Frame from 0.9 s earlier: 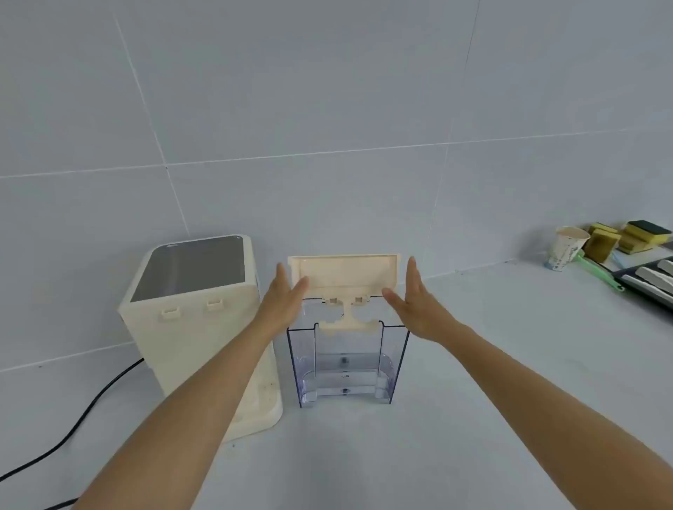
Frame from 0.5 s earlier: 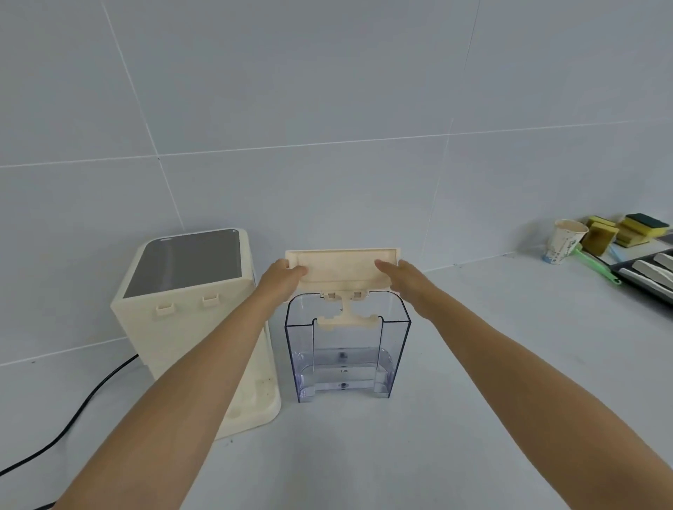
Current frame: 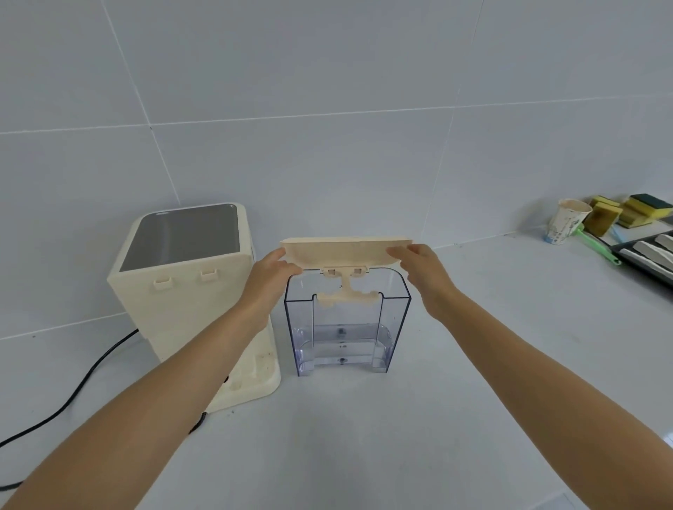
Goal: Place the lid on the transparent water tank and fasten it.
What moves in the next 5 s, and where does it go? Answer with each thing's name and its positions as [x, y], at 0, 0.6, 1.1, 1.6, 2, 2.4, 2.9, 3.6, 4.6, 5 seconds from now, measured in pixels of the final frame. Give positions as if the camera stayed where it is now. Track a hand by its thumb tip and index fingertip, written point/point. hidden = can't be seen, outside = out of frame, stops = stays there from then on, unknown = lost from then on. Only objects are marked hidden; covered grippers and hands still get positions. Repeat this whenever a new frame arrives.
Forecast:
cream tank lid: [346, 253] [347, 280] [344, 283] [343, 283] [344, 292] [361, 303] [365, 301] [362, 306] [348, 292] [351, 291]
transparent water tank: [345, 327] [344, 335] [343, 336] [346, 332] [344, 343] [359, 372] [358, 372] [353, 374] [348, 349] [349, 346]
left hand: [299, 267]/[293, 248] [303, 321]/[294, 283] [310, 337]/[283, 295] [334, 308]/[284, 303] [343, 281]/[283, 287] [363, 281]/[360, 283] [371, 282]/[343, 256] [362, 373]/[355, 326] [321, 321]/[287, 262] [325, 337]/[305, 291]
right hand: [388, 247]/[396, 249] [387, 306]/[405, 280] [395, 292]/[423, 275] [377, 275]/[376, 271] [371, 305]/[393, 303] [355, 328]/[376, 336] [399, 252]/[410, 260] [344, 262]/[351, 254] [379, 295]/[405, 264] [372, 347]/[392, 294]

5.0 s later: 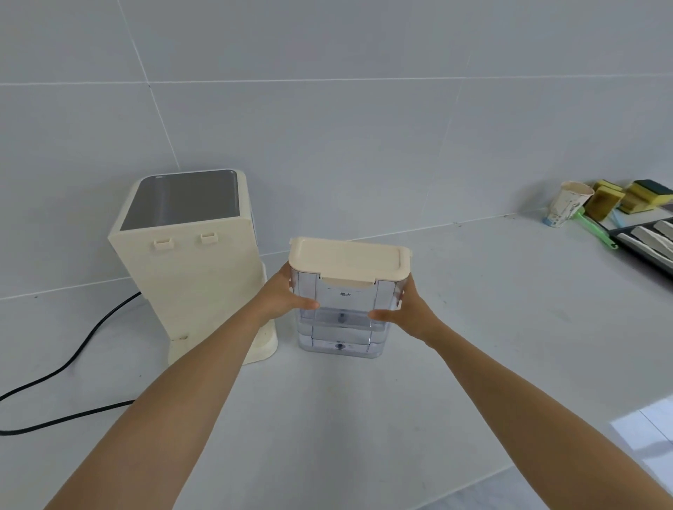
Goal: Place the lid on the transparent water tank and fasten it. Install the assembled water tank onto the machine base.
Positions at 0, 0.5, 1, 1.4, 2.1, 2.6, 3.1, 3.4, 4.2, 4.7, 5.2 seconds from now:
cream tank lid: [349, 260] [349, 261] [307, 215] [198, 180] [183, 198] [180, 216] [188, 233] [192, 241] [194, 246] [194, 247] [185, 245]
transparent water tank: [345, 313] [343, 315] [311, 280] [212, 262] [194, 270] [192, 283] [198, 297] [199, 302] [200, 307] stops
left hand: [322, 303]/[303, 260] [322, 303]/[307, 261] [280, 273]/[260, 238] [169, 255]/[145, 212] [159, 265]/[128, 215] [152, 282]/[136, 234] [160, 296]/[143, 254] [163, 302]/[147, 264] [168, 305]/[146, 267] [167, 304]/[147, 268] [123, 278]/[127, 258]
right hand: [367, 314]/[389, 265] [368, 314]/[388, 274] [338, 276]/[356, 227] [242, 253]/[264, 208] [230, 263]/[241, 233] [222, 279]/[235, 241] [228, 288]/[239, 247] [229, 293]/[241, 253] [229, 300]/[244, 254] [230, 299]/[246, 256] [223, 273]/[245, 244]

